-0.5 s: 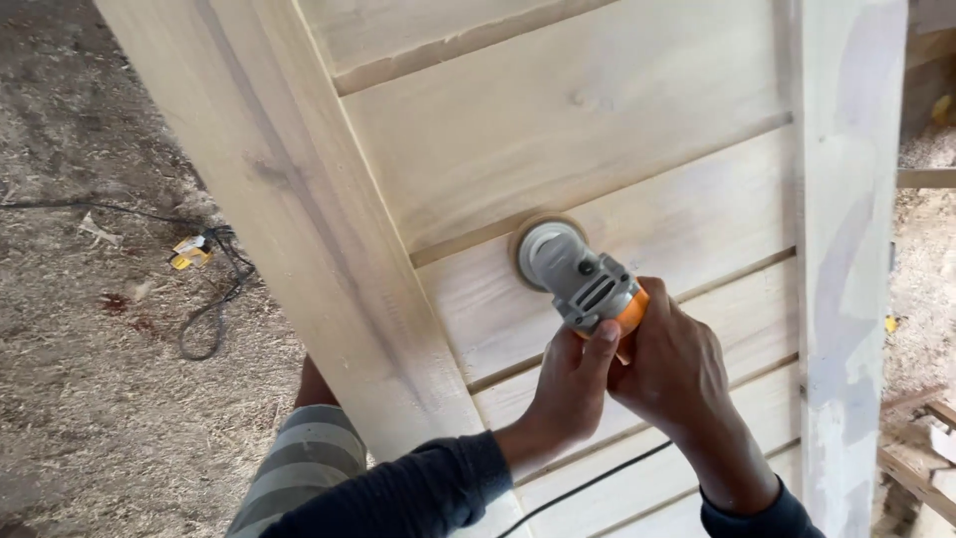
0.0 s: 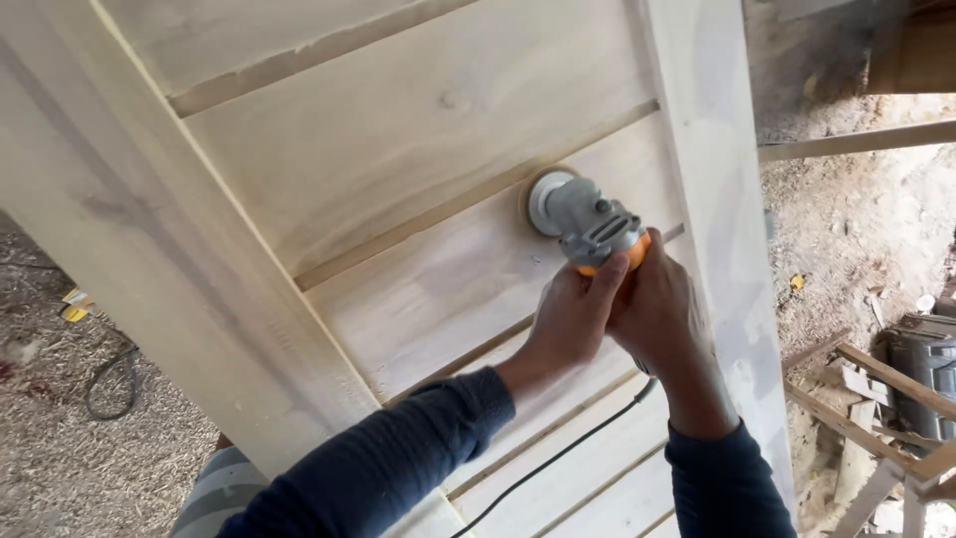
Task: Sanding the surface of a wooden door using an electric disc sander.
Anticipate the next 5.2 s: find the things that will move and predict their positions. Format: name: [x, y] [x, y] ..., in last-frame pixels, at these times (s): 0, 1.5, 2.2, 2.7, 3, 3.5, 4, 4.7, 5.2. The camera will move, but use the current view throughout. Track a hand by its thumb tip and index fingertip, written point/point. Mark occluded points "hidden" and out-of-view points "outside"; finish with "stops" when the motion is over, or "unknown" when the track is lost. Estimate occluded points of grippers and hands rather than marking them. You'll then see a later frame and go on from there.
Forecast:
orange and gray electric disc sander: [595, 232] [437, 326] [587, 246] [618, 257] [487, 307] [473, 312] [632, 248] [421, 336] [581, 231]
left hand: [623, 259]/[624, 274] [451, 366]/[483, 364] [609, 271]/[621, 281] [637, 279]/[636, 309] [497, 344]/[517, 347] [487, 355]/[511, 355] [647, 274]/[646, 297] [440, 376]/[468, 376] [599, 258]/[609, 261]
right hand: [595, 277]/[631, 247] [448, 380]/[477, 331] [580, 288]/[618, 260] [598, 296]/[636, 275] [491, 352]/[525, 320] [483, 368]/[507, 321] [602, 292]/[642, 272] [438, 384]/[468, 342] [571, 276]/[607, 252]

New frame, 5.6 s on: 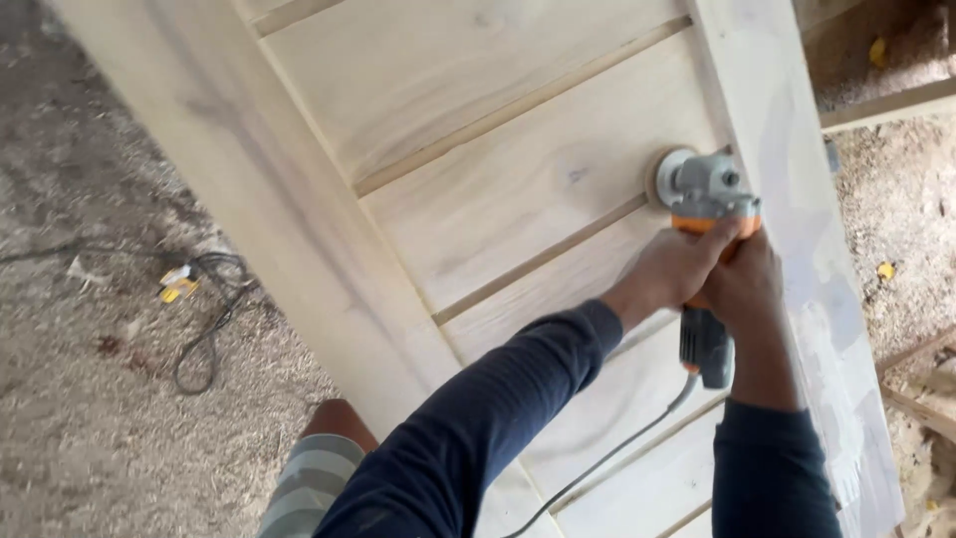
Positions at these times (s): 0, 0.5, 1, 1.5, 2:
orange and gray electric disc sander: [713, 209] [522, 246] [496, 291] [512, 367] [535, 341]
left hand: [739, 219]/[719, 254] [528, 280]/[548, 313] [499, 320]/[520, 342] [516, 401]/[531, 412] [552, 377]/[563, 394]
right hand: [683, 245]/[717, 230] [506, 305]/[552, 279] [481, 352]/[527, 318] [508, 407]/[546, 376] [549, 394]/[575, 348]

